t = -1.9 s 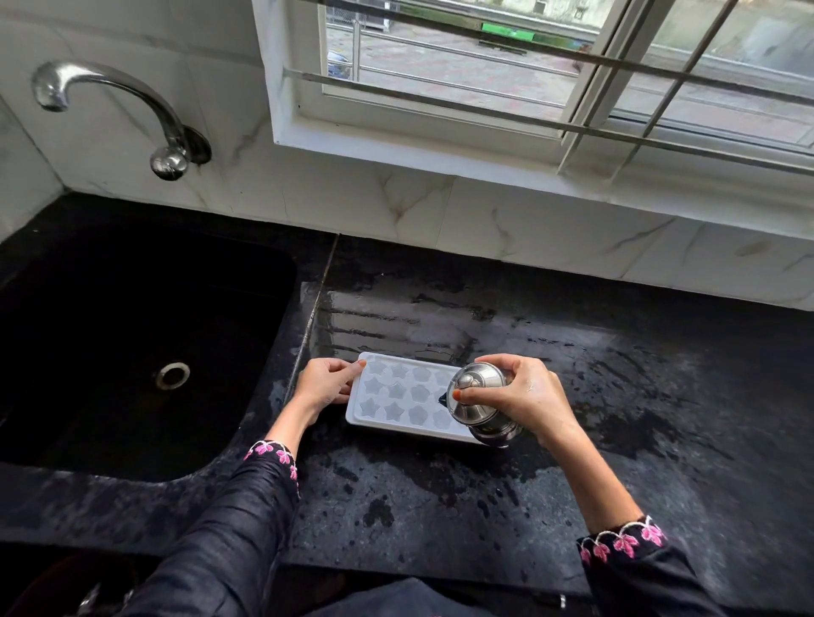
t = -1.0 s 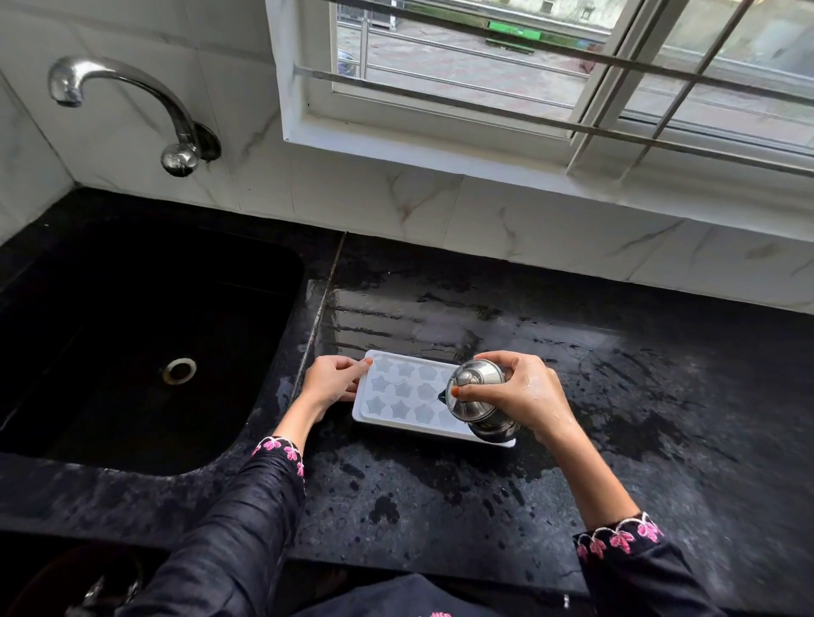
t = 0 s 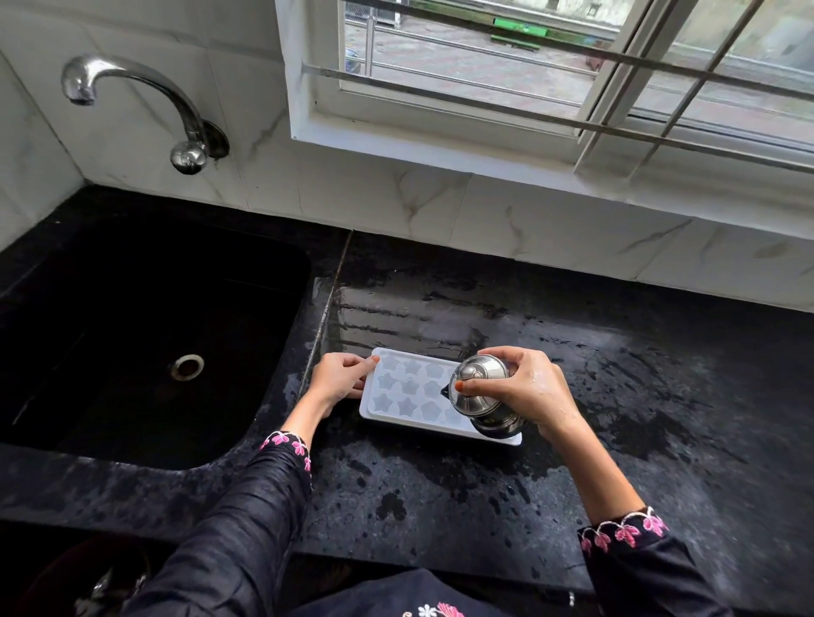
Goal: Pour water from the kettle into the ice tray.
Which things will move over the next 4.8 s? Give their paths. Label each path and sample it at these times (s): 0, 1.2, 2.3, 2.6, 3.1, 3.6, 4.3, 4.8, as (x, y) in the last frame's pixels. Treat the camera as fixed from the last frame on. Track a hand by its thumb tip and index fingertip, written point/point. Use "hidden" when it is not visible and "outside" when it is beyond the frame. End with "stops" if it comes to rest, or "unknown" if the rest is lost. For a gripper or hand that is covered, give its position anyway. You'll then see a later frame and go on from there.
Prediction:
steel and glass kettle: (486, 396) (466, 388) (459, 385) (447, 381) (429, 386) (433, 383) (434, 382) (465, 376)
right hand: (458, 382)/(476, 356) (435, 378)/(454, 349) (429, 375)/(449, 347) (418, 373)/(435, 344) (398, 378)/(417, 350) (400, 376)/(421, 347) (404, 372)/(423, 343) (459, 362)/(465, 341)

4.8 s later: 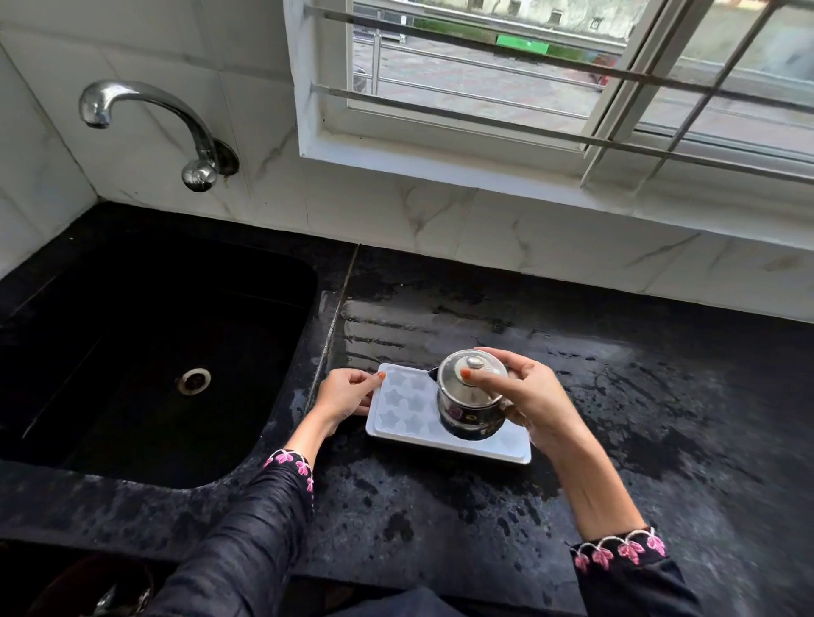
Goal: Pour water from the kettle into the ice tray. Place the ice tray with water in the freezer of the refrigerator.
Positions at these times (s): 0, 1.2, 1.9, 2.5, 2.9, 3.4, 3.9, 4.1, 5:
steel and glass kettle: (472, 394) (581, 424) (576, 422) (576, 422) (576, 422) hidden hidden hidden hidden
white plastic ice tray: (446, 413) (446, 413) (448, 413) (422, 421) (341, 503) outside hidden hidden hidden
left hand: (383, 374)/(381, 390) (384, 375)/(385, 389) (380, 392)/(385, 388) (346, 421)/(356, 412) (236, 562)/(239, 539) outside unknown
right hand: (466, 381)/(472, 358) (598, 385)/(581, 394) (531, 445)/(528, 435) (505, 443)/(503, 427) (441, 480)/(435, 459) outside unknown

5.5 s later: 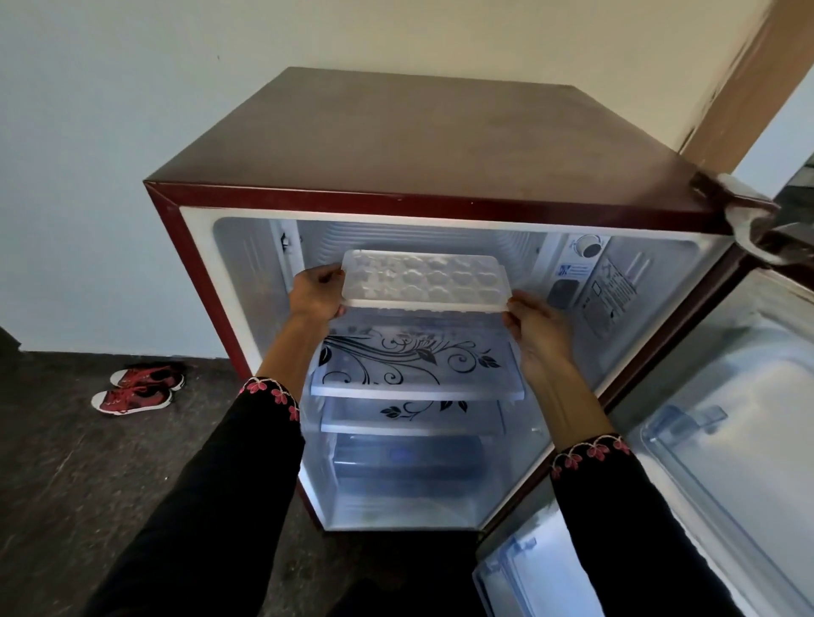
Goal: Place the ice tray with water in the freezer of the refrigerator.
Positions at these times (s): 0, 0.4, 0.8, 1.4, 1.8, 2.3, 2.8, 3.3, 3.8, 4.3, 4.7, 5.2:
white plastic ice tray: (425, 281) (425, 260) (429, 245) (419, 244) (419, 244) (419, 244) (419, 244) (419, 244) (419, 244) (419, 244) hidden hidden
maroon refrigerator door: (700, 458) (700, 458) (700, 458) (700, 458) (700, 458) (700, 458) outside outside outside (481, 497) (471, 394) (432, 358)
left hand: (340, 273)/(350, 269) (347, 243)/(354, 259) (353, 236)/(356, 242) (354, 262)/(343, 249) (483, 384)/(475, 380) outside unknown
right hand: (508, 305)/(510, 294) (498, 285)/(499, 271) (491, 271)/(492, 258) (484, 304)/(496, 282) (514, 440)/(533, 419) outside outside unknown

